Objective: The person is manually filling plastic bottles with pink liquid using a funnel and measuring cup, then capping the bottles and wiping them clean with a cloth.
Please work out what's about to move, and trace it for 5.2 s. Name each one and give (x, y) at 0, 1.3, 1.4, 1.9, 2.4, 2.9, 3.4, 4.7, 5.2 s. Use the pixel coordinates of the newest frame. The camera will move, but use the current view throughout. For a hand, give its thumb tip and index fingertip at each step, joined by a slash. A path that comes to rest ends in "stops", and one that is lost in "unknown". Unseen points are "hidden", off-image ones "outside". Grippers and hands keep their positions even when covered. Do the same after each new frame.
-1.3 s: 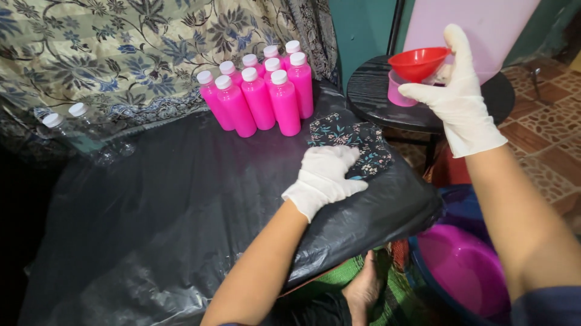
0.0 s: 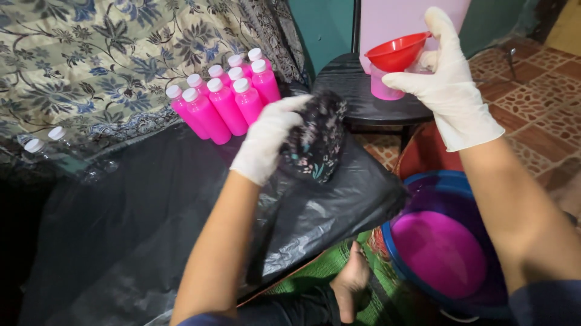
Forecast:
black floral cloth: (315, 136) (334, 162) (330, 160) (334, 166) (306, 144) (313, 150) (324, 159) (317, 167) (312, 168)
red plastic funnel: (396, 53) (380, 66) (379, 66) (348, 91) (343, 84) (348, 78) (333, 94) (318, 126) (318, 133)
small clear measuring cup: (387, 84) (374, 96) (374, 96) (348, 120) (341, 115) (344, 110) (328, 124) (318, 150) (321, 154)
left hand: (303, 128)/(325, 98) (327, 182)/(325, 166) (300, 163)/(309, 145) (322, 180)/(303, 171) (282, 155)/(284, 158) (295, 155)/(286, 149) (305, 163)/(301, 140) (288, 150)/(288, 131) (314, 175)/(296, 143)
right hand: (389, 82)/(433, 16) (375, 94)/(410, 30) (374, 95)/(410, 29) (349, 121)/(374, 52) (343, 118)/(365, 47) (345, 111)/(372, 38) (329, 124)/(352, 59) (322, 157)/(333, 90) (322, 161)/(336, 99)

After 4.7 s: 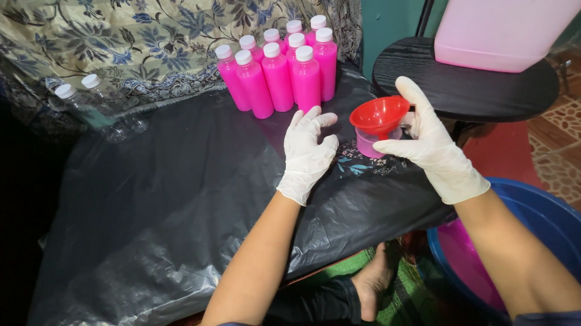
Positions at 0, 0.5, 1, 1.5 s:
red plastic funnel: (379, 116) (374, 124) (371, 132) (389, 107)
small clear measuring cup: (374, 142) (374, 147) (374, 154) (379, 131)
left hand: (334, 139)/(336, 118) (365, 169)/(343, 132) (358, 163)/(347, 111) (350, 154)/(338, 106)
right hand: (378, 151)/(404, 78) (375, 155)/(401, 89) (371, 158)/(400, 101) (383, 134)/(416, 83)

